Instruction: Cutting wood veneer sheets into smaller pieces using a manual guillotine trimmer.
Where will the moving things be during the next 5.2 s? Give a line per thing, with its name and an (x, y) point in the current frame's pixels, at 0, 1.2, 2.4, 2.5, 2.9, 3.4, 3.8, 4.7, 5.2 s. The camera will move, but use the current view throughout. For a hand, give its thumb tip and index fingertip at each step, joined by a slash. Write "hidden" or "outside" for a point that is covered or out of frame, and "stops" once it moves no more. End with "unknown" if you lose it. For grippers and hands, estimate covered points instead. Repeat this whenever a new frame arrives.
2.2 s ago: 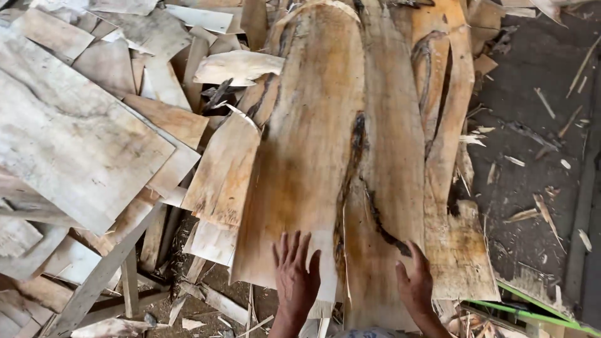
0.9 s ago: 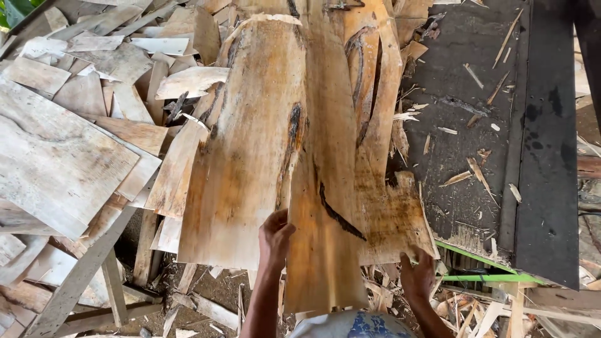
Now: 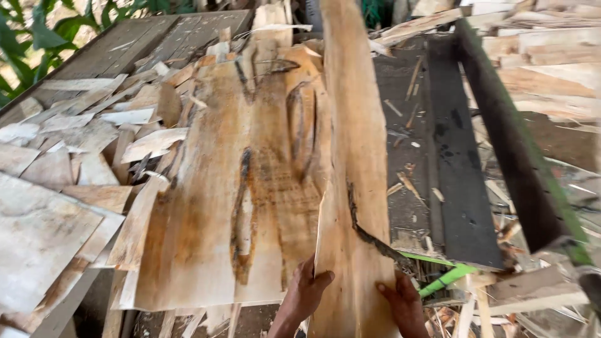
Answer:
long narrow wood veneer sheet: (357, 164) (426, 196) (453, 176) (453, 169) (452, 163) (453, 158) (448, 157) (452, 185) (451, 185)
green guillotine blade lever with black handle: (521, 146) (521, 146) (557, 145) (552, 145) (537, 146) (516, 158) (529, 150) (600, 144) (600, 144)
left hand: (329, 272)/(332, 256) (394, 284)/(388, 265) (417, 261)/(415, 247) (419, 252)/(415, 238) (425, 237)/(420, 221) (422, 235)/(417, 219) (423, 234)/(420, 221) (425, 273)/(416, 259) (428, 270)/(418, 256)
right hand: (397, 282)/(393, 275) (472, 299)/(474, 288) (589, 309)/(577, 286) (570, 305)/(573, 285) (552, 308)/(557, 292) (519, 323)/(528, 313) (537, 327)/(544, 309) (492, 287)/(482, 287) (526, 323)/(521, 314)

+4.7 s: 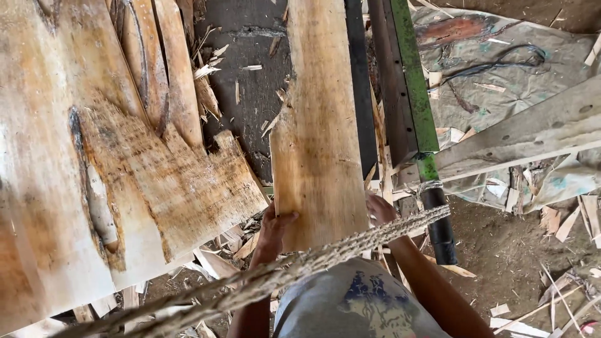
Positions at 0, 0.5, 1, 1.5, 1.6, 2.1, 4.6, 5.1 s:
long narrow wood veneer sheet: (321, 108) (318, 110) (307, 108) (297, 107) (297, 108) (286, 112) (115, 181) (171, 177)
left hand: (295, 215)/(292, 199) (296, 213)/(293, 197) (313, 208)/(306, 183) (306, 196)/(301, 178) (304, 196)/(300, 179) (279, 197)/(276, 180) unknown
right hand: (376, 197)/(372, 195) (404, 218)/(403, 211) (338, 253)/(340, 230) (327, 253)/(343, 251) (330, 255)/(333, 249) (388, 233)/(380, 232) (185, 152)/(196, 145) (216, 173)/(216, 174)

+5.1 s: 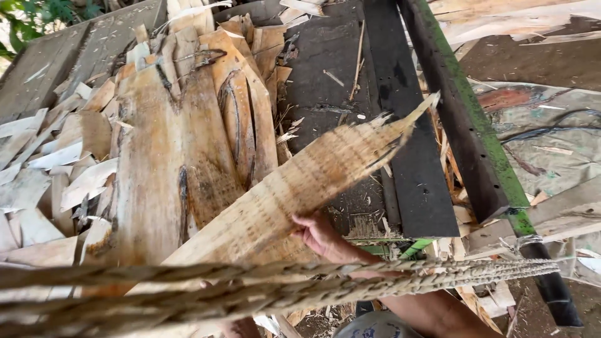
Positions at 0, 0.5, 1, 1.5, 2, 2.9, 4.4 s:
long narrow wood veneer sheet: (258, 216) (230, 241) (251, 197) (271, 169) (272, 173) (247, 183) (217, 207)
green guillotine blade lever with black handle: (462, 117) (462, 117) (449, 115) (437, 120) (444, 103) (448, 98) (429, 110)
right hand: (296, 213)/(295, 214) (361, 215)/(371, 212) (529, 257)/(503, 236) (492, 272)/(500, 246) (510, 253)/(524, 228) (490, 274)/(497, 258) (481, 267)/(492, 244)

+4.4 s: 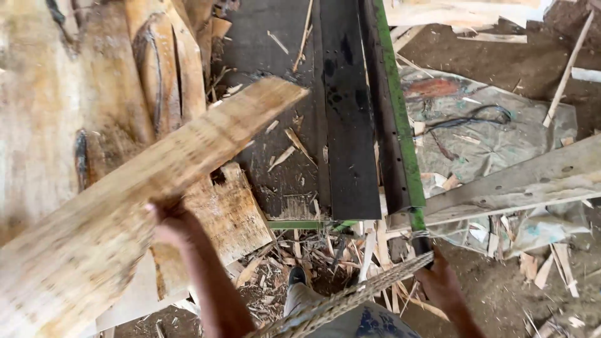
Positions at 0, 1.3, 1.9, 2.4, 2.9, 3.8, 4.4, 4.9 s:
long narrow wood veneer sheet: (146, 183) (290, 120) (287, 149) (333, 142) (348, 144) (351, 108) (353, 109) (356, 114)
green guillotine blade lever with black handle: (394, 113) (408, 122) (405, 123) (408, 117) (399, 119) (393, 117) (402, 120) (406, 126)
left hand: (151, 202)/(157, 200) (229, 215)/(203, 213) (250, 225)/(240, 216) (295, 229)/(285, 216) (326, 238)/(315, 222) (338, 198)/(334, 185) (339, 187)/(335, 177) (341, 188)/(336, 177)
right hand: (411, 265)/(423, 244) (420, 265)/(432, 252) (416, 268)/(428, 253) (417, 270)/(429, 252) (414, 276)/(424, 256) (411, 278)/(421, 259) (419, 276)/(438, 261) (419, 275)/(436, 262)

